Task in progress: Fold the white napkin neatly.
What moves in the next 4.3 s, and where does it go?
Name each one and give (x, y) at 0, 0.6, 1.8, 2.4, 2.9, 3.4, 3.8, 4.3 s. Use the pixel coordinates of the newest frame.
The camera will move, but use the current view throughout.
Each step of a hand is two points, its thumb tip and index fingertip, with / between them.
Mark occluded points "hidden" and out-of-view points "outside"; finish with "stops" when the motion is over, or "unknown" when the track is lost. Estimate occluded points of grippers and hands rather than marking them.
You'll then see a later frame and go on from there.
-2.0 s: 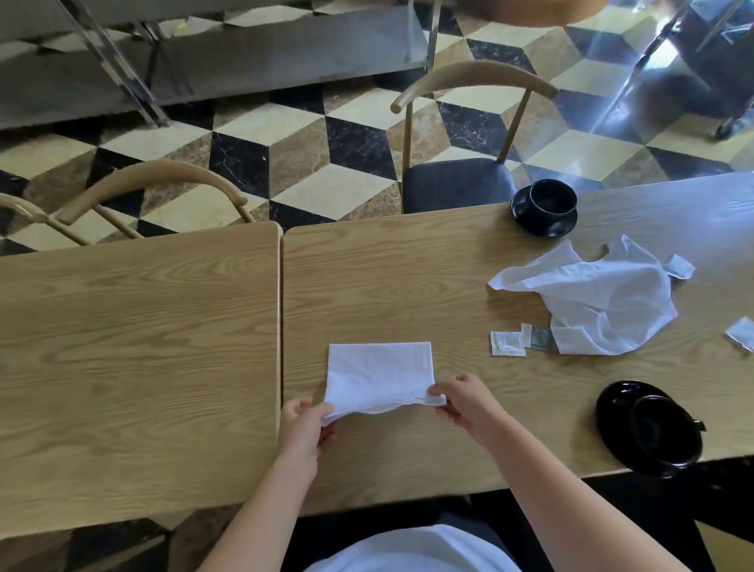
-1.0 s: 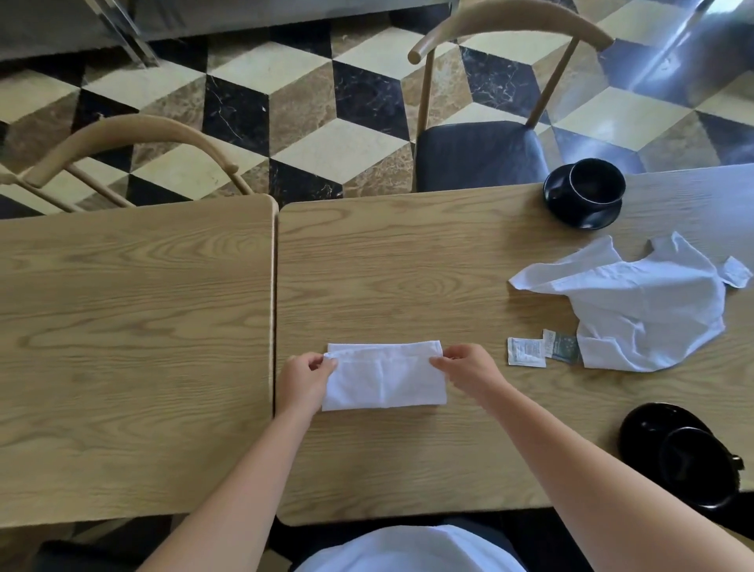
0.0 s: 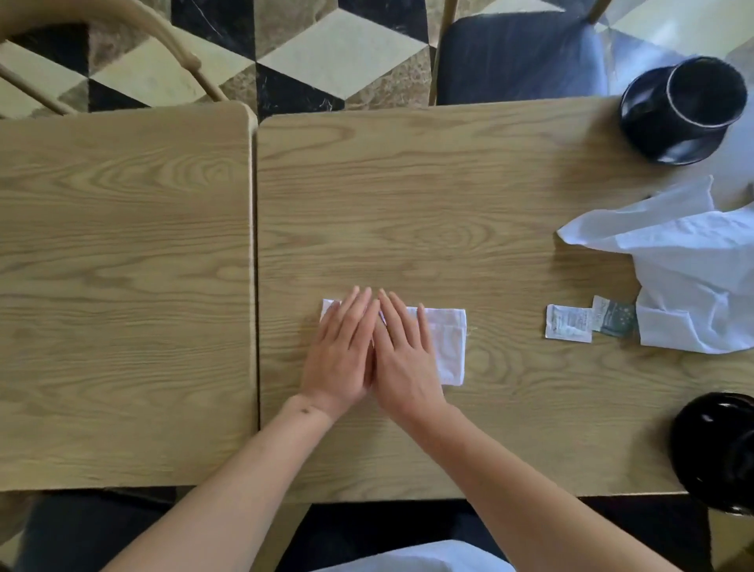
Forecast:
white cloth napkin: (395, 344) (389, 341) (389, 295) (387, 370) (390, 383) (387, 378) (384, 353) (385, 346)
left hand: (369, 339)/(372, 300) (372, 337)/(366, 295) (381, 302)/(383, 302) (371, 410)/(373, 405) (359, 386)/(352, 355) (353, 391)/(366, 383) (369, 383)/(373, 379) (356, 328)/(344, 355)
right hand: (373, 343)/(373, 307) (393, 345)/(406, 306) (418, 298)/(420, 295) (409, 417)/(416, 415) (402, 408)/(421, 381) (402, 396)/(387, 385) (417, 401)/(382, 379) (402, 356)/(404, 364)

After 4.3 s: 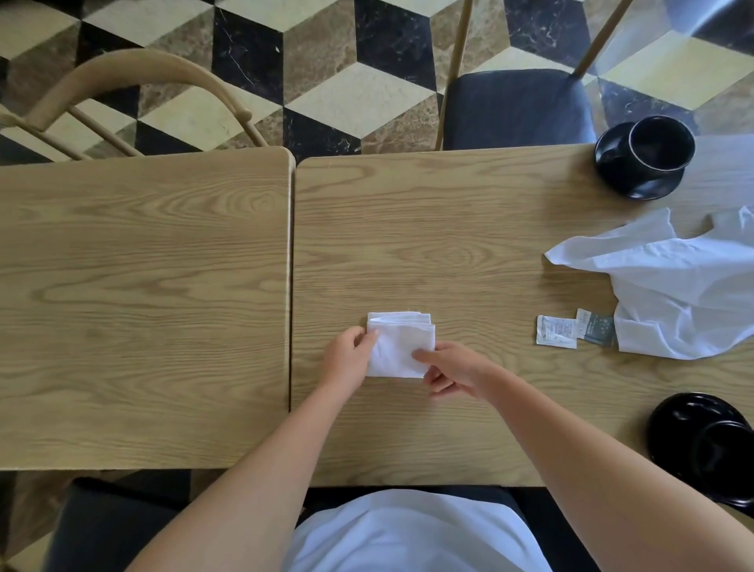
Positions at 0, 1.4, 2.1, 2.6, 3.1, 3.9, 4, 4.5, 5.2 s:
white cloth napkin: (399, 346) (399, 347) (462, 379) (572, 436) (560, 432) (581, 448) stops
white cloth napkin: (677, 283) (677, 283) (677, 283) (677, 283) (677, 283) (677, 283) (677, 283) (674, 291) (694, 296)
left hand: (376, 330)/(365, 353) (371, 324)/(358, 327) (443, 381)/(440, 371) (554, 439)/(546, 427) (546, 441)/(539, 430) (574, 378)/(577, 378) (591, 351)/(594, 351) (603, 263)/(595, 247) (635, 269)/(636, 273)
right hand: (414, 355)/(416, 363) (433, 328)/(445, 329) (483, 398)/(476, 389) (624, 475)/(615, 463) (617, 461)/(625, 460) (650, 438)/(655, 448) (665, 404)/(666, 410) (672, 252)/(640, 235) (705, 310)/(663, 281)

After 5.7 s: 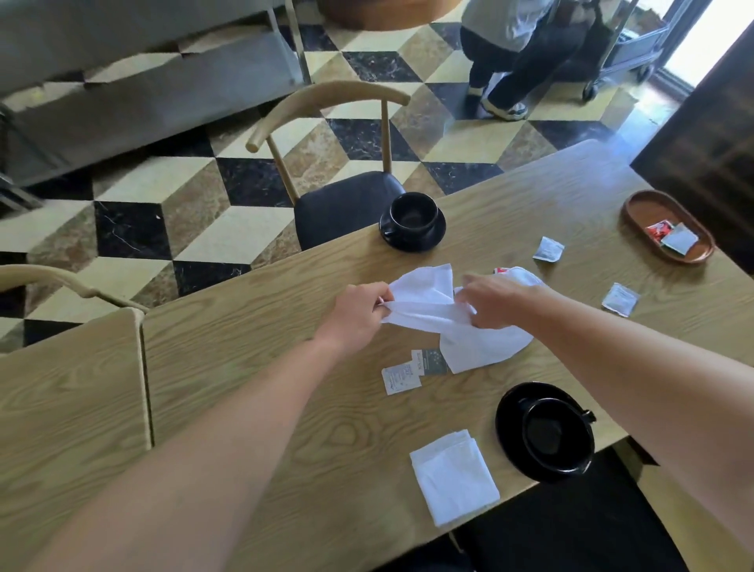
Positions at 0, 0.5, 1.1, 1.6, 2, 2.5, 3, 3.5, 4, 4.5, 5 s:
white cloth napkin: (465, 318) (332, 306) (161, 315) (111, 263) (248, 390) (266, 474) (261, 431) (271, 410) (269, 407) (275, 407) (275, 406)
left hand: (383, 308)/(391, 311) (156, 260)/(173, 254) outside outside (133, 528)/(156, 518) outside (140, 454)/(143, 456) (156, 408)/(153, 410) (144, 399)/(132, 403) (263, 421)/(256, 397) (222, 429)/(206, 403)
right hand: (476, 312)/(473, 314) (360, 222)/(365, 226) (233, 166)/(264, 172) (255, 158)/(278, 165) (377, 423)/(386, 427) (401, 486)/(403, 491) (351, 358)/(354, 357) (348, 327)/(359, 329) (344, 316)/(350, 313) (276, 421)/(272, 395) (326, 391)/(325, 359)

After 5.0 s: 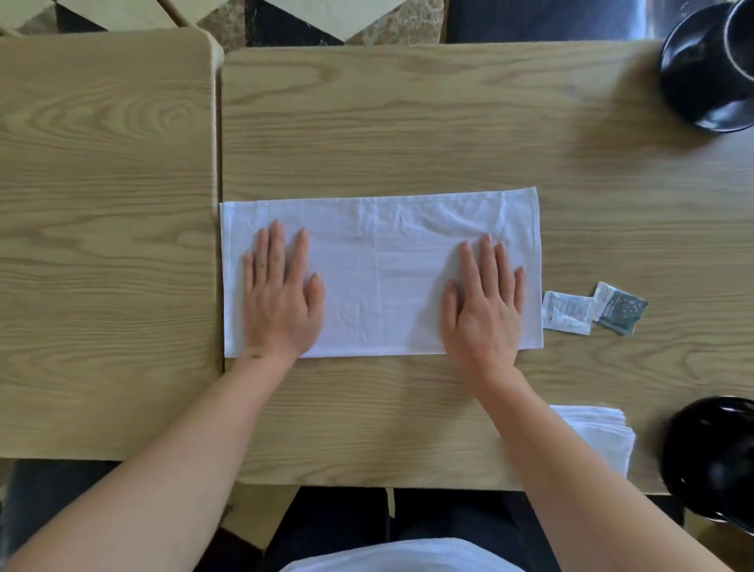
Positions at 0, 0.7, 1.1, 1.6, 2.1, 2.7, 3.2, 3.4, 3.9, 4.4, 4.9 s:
white cloth napkin: (383, 275) (381, 276) (382, 276) (383, 279) (383, 279) (359, 297) (328, 287) (331, 236) hidden (367, 302) (376, 342)
left hand: (311, 274)/(296, 232) (355, 243)/(355, 205) (297, 243)/(285, 200) (285, 296)/(275, 280) (507, 330)/(516, 352) (495, 318)/(491, 311) (99, 159)/(46, 202) unknown
right hand: (457, 286)/(472, 242) (384, 239)/(390, 198) (469, 235)/(490, 186) (516, 248)/(533, 223) (511, 224)/(513, 233) (511, 203)/(483, 204) (650, 83)/(671, 137) unknown

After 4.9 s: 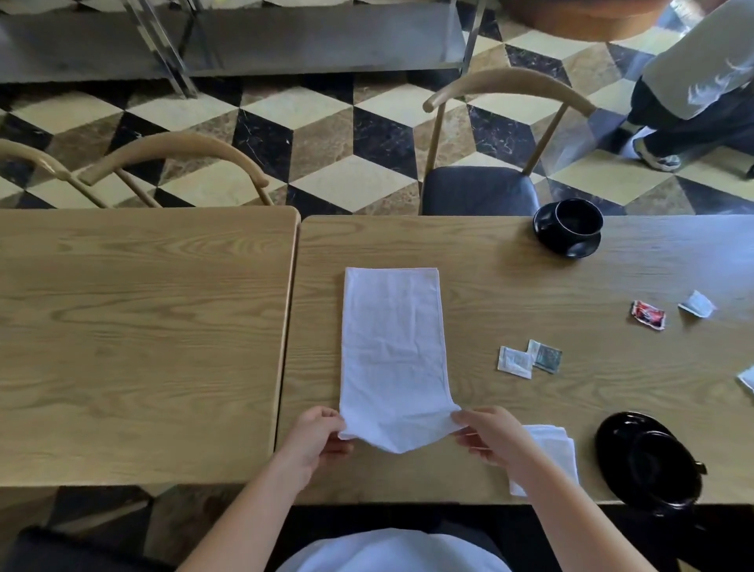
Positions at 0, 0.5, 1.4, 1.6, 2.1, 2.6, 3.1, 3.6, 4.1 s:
white cloth napkin: (395, 357) (396, 306) (393, 311) (392, 310) (392, 311) (392, 312) (398, 364) (391, 386) (394, 377)
left hand: (344, 429)/(342, 423) (355, 282)/(353, 288) (387, 321)/(392, 304) (386, 321)/(385, 299) (378, 321)/(373, 306) (432, 348)/(429, 353) (366, 408)/(361, 407) (338, 407)/(346, 401) (349, 355)/(349, 366)
right hand: (453, 420)/(451, 426) (443, 279)/(451, 280) (393, 326)/(397, 304) (395, 326)/(397, 303) (404, 304)/(405, 287) (420, 281)/(426, 282) (451, 385)/(447, 392) (442, 402)/(445, 397) (436, 376)/(438, 384)

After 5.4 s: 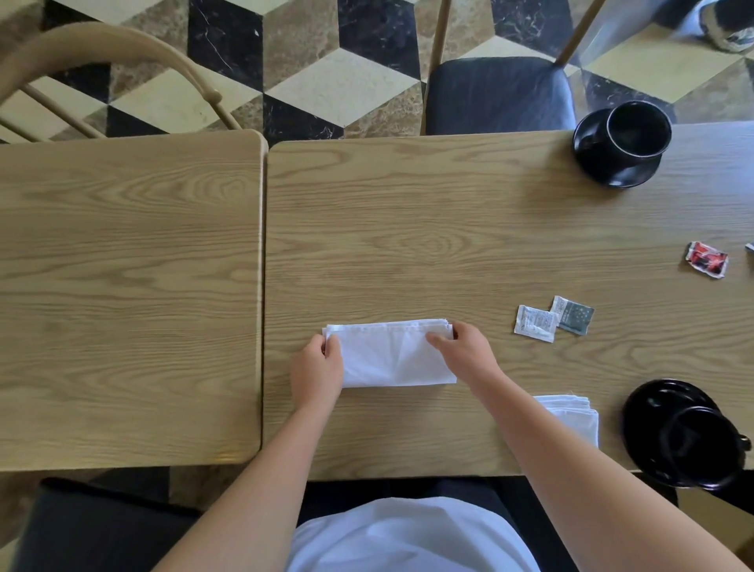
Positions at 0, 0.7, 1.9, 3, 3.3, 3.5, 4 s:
white cloth napkin: (390, 354) (390, 353) (393, 357) (398, 345) (392, 345) (392, 343) (392, 328)
left hand: (329, 339)/(326, 362) (374, 342)/(368, 308) (415, 369)/(425, 385) (376, 368)/(387, 345) (373, 366)/(381, 343) (376, 359)/(387, 358) (381, 337)/(371, 341)
right hand: (432, 334)/(439, 344) (376, 332)/(372, 299) (411, 339)/(432, 342) (422, 370)/(407, 344) (416, 362)/(400, 344) (413, 354)/(403, 354) (405, 356)/(411, 356)

